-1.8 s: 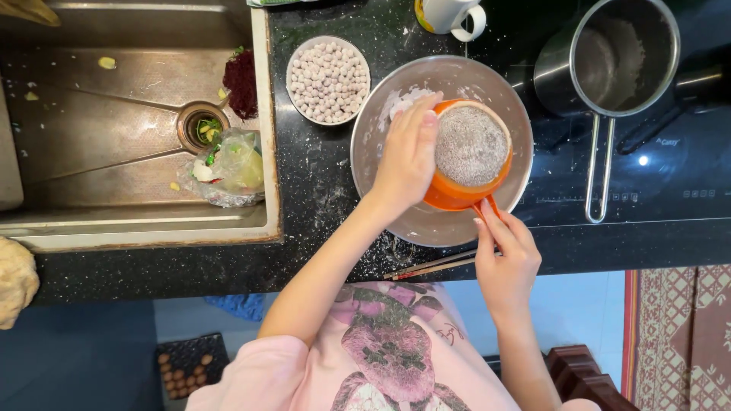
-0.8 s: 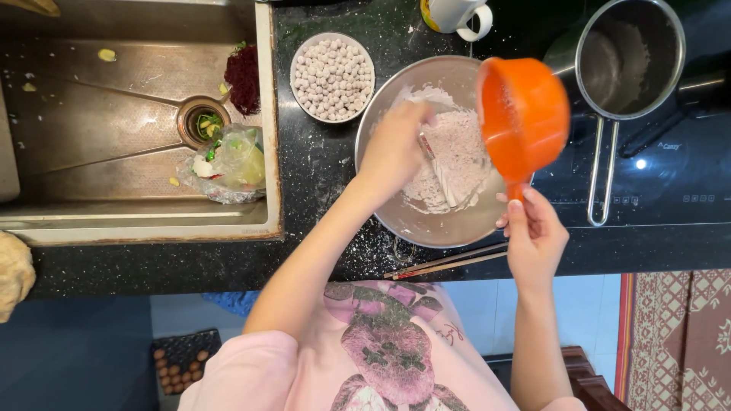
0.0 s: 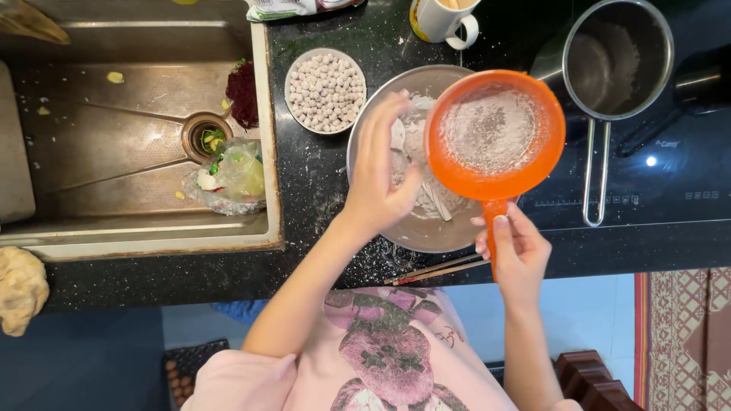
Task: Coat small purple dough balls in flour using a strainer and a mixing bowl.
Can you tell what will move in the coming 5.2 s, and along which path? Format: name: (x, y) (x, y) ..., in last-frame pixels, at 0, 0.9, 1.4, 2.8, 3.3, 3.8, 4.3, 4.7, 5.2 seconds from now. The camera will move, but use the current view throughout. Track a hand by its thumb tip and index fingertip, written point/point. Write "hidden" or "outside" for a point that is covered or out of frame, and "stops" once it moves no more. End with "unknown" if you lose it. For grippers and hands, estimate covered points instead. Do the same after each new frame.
orange plastic strainer: (495, 137) (464, 136) (489, 160) (456, 173) (459, 167) (495, 149) (487, 157) (492, 160) (486, 160)
small white ceramic bowl: (326, 91) (326, 91) (326, 91) (326, 91) (326, 91) (326, 91) (326, 91) (332, 101) (324, 112)
steel mixing bowl with flour: (436, 159) (440, 158) (447, 162) (453, 160) (451, 156) (445, 165) stops
batch of floured purple dough balls: (326, 92) (326, 92) (326, 92) (326, 92) (326, 92) (326, 92) (326, 92) (332, 103) (324, 114)
left hand: (409, 175)/(412, 112) (362, 128)/(341, 103) (377, 133)/(378, 110) (387, 131)/(388, 108) (380, 130)/(381, 107) (368, 149)/(362, 136) (336, 144)/(340, 168) (317, 130)/(308, 105) (311, 139)/(306, 118)
right hand: (500, 218)/(495, 199) (491, 219)/(490, 190) (527, 232)/(524, 208) (501, 238)/(493, 214) (493, 230)/(488, 205) (516, 222)/(502, 207) (509, 230)/(488, 220) stops

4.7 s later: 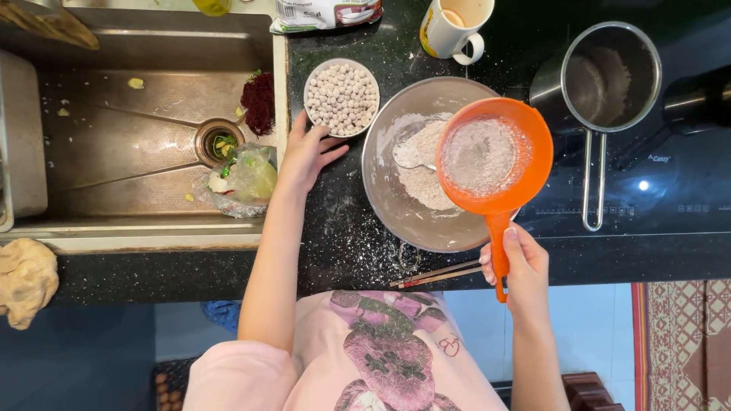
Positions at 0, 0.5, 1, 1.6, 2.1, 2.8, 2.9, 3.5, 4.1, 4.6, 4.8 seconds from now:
orange plastic strainer: (495, 158) (489, 157) (472, 156) (453, 154) (453, 147) (470, 149) (472, 150) (470, 165) (468, 165) (456, 147) (446, 154)
small white ceramic bowl: (342, 98) (333, 109) (321, 112) (398, 128) (431, 133) (465, 123) (469, 122) (487, 116) (487, 110) (445, 87) (358, 34)
batch of floured purple dough balls: (342, 99) (333, 110) (321, 113) (401, 128) (455, 138) (474, 160) (475, 161) (471, 166) (470, 164) (465, 147) (454, 149)
left hand: (326, 125)/(318, 102) (319, 135)/(316, 115) (304, 141)/(296, 113) (364, 148)/(364, 94) (424, 153)/(410, 100) (439, 177)/(456, 95) (437, 174)/(461, 95) (438, 169)/(475, 85) (439, 164)/(463, 91) (409, 135)/(400, 69) (334, 52)/(294, 2)
right hand: (511, 229)/(492, 221) (509, 228)/(489, 217) (497, 226)/(476, 215) (475, 218)/(456, 208) (469, 212)/(451, 198) (476, 208)/(458, 194) (477, 209)/(460, 195) (479, 213)/(459, 200) (478, 213)/(459, 200) (479, 213)/(460, 198) (477, 223)/(462, 204)

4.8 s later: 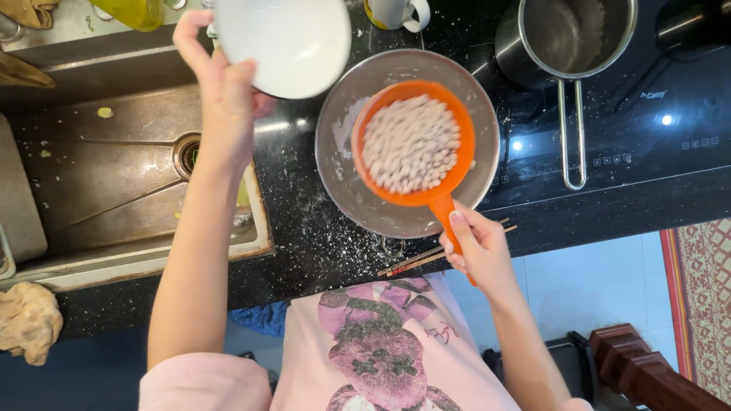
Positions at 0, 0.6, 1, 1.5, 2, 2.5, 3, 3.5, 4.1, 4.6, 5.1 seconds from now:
orange plastic strainer: (413, 145) (408, 147) (411, 146) (430, 137) (413, 150) (422, 148) (423, 146) (421, 157) (455, 122) (445, 115) (464, 123)
small white ceramic bowl: (283, 37) (274, 78) (284, 81) (278, 92) stops
batch of floured purple dough balls: (411, 144) (402, 147) (407, 147) (424, 137) (405, 151) (412, 147) (419, 146) (413, 153) (442, 125) (430, 120) (446, 127)
left hand: (258, 63)/(205, 16) (253, 109)/(237, 85) (263, 109)/(253, 88) (362, 139)/(381, 112) (325, 155)/(349, 119) (316, 159)/(332, 120) (309, 154)/(328, 113) (323, 146)/(342, 111) (301, 123)/(329, 78) (334, 107)/(361, 63) (395, 174)/(401, 171)
right hand: (455, 216)/(440, 195) (445, 219)/(431, 199) (444, 221)/(432, 202) (447, 220)/(435, 200) (448, 220)/(434, 203) (453, 221)/(438, 203) (444, 229)/(433, 230) (435, 235)/(426, 211) (488, 213)/(468, 194) (483, 205)/(460, 199) (502, 213)/(480, 195)

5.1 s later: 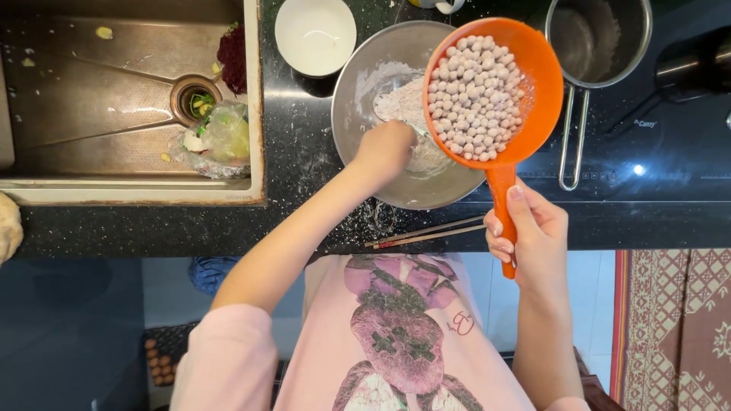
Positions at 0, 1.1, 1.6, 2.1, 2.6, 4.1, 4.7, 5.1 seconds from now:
orange plastic strainer: (493, 96) (473, 116) (467, 116) (451, 119) (468, 123) (442, 120) (448, 128) (447, 136)
batch of floured purple dough balls: (475, 98) (458, 117) (454, 116) (438, 116) (459, 121) (431, 119) (455, 129) (458, 144)
left hand: (405, 148)/(410, 147) (329, 71)/(328, 59) (317, 24)/(321, 10) (346, 63)/(376, 41) (370, 62)/(396, 42) (335, 63)/(331, 37) (455, 121)/(454, 111) (455, 121)/(458, 113)
right hand: (516, 188)/(494, 171) (497, 195)/(476, 183) (483, 195)/(468, 191) (455, 194)/(445, 177) (462, 199)/(454, 180) (452, 195)/(443, 176) (454, 204)/(445, 184) (457, 212)/(448, 191)

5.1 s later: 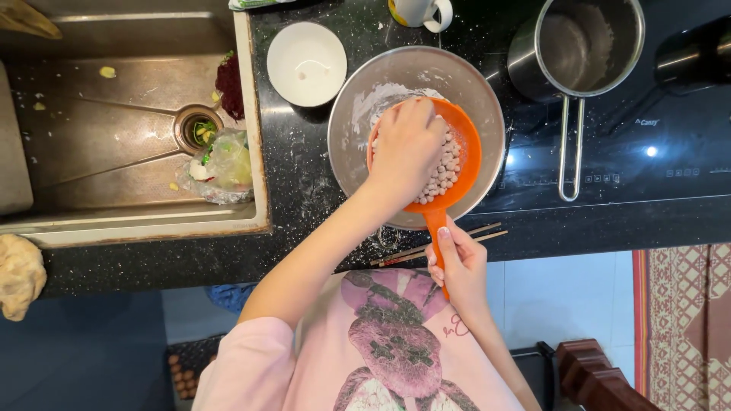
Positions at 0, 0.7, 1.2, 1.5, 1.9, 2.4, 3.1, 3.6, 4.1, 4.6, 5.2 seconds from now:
orange plastic strainer: (429, 155) (468, 154) (455, 155) (461, 149) (441, 137) (432, 131) (418, 118) (397, 107) (358, 166) (337, 193) (320, 193)
small white ceramic bowl: (306, 64) (306, 64) (306, 64) (306, 64) (306, 64) (305, 84) (294, 191) (281, 210) stops
steel mixing bowl with flour: (416, 138) (416, 138) (416, 138) (416, 138) (416, 138) (416, 138) (423, 109) (409, 82) stops
batch of floured purple dough balls: (441, 162) (468, 152) (461, 160) (459, 150) (430, 137) (419, 130) (407, 118) (386, 107) (347, 166) (327, 192) (308, 193)
left hand: (433, 143)/(435, 135) (448, 155)/(452, 121) (466, 163)/(475, 157) (455, 135)/(461, 127) (295, 62)/(298, 49) (285, 101)/(279, 81) (285, 200)/(276, 177) (319, 202)/(287, 180) (358, 217)/(395, 231) (322, 242)/(335, 265) (302, 233)/(314, 252)
right hand: (443, 231)/(435, 210) (476, 232)/(468, 209) (470, 233)/(461, 210) (473, 227)/(463, 204) (467, 215)/(453, 196) (455, 208)/(442, 190) (442, 188)/(430, 172) (425, 179)/(412, 161) (378, 256)/(370, 247) (369, 275)/(366, 262) (318, 202)/(316, 185)

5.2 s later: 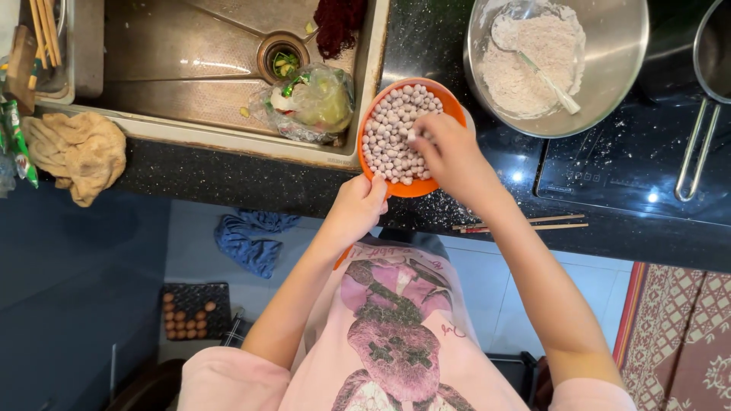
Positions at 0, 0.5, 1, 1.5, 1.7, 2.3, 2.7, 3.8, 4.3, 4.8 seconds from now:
orange plastic strainer: (412, 138) (405, 135) (404, 133) (354, 109) (362, 111) (398, 132) (407, 139) (392, 107) (397, 94) (422, 114)
batch of floured purple dough balls: (400, 135) (397, 131) (391, 129) (349, 107) (356, 108) (372, 129) (393, 140) (386, 104) (392, 91) (400, 107)
left hand: (382, 174)/(385, 198) (378, 171)/(383, 192) (377, 171)/(380, 196) (330, 154)/(340, 175) (336, 156)/(343, 180) (370, 173)/(377, 194) (379, 180)/(384, 199) (354, 147)/(362, 166) (361, 132)/(362, 158) (384, 147)/(385, 169)
right hand: (413, 145)/(417, 127) (454, 88)/(439, 100) (459, 102)/(439, 92) (467, 111)/(440, 113) (474, 110)/(448, 107) (370, 159)/(372, 102) (412, 99)/(408, 114) (504, 139)/(488, 129) (456, 135)/(458, 101) (392, 126)/(403, 78)

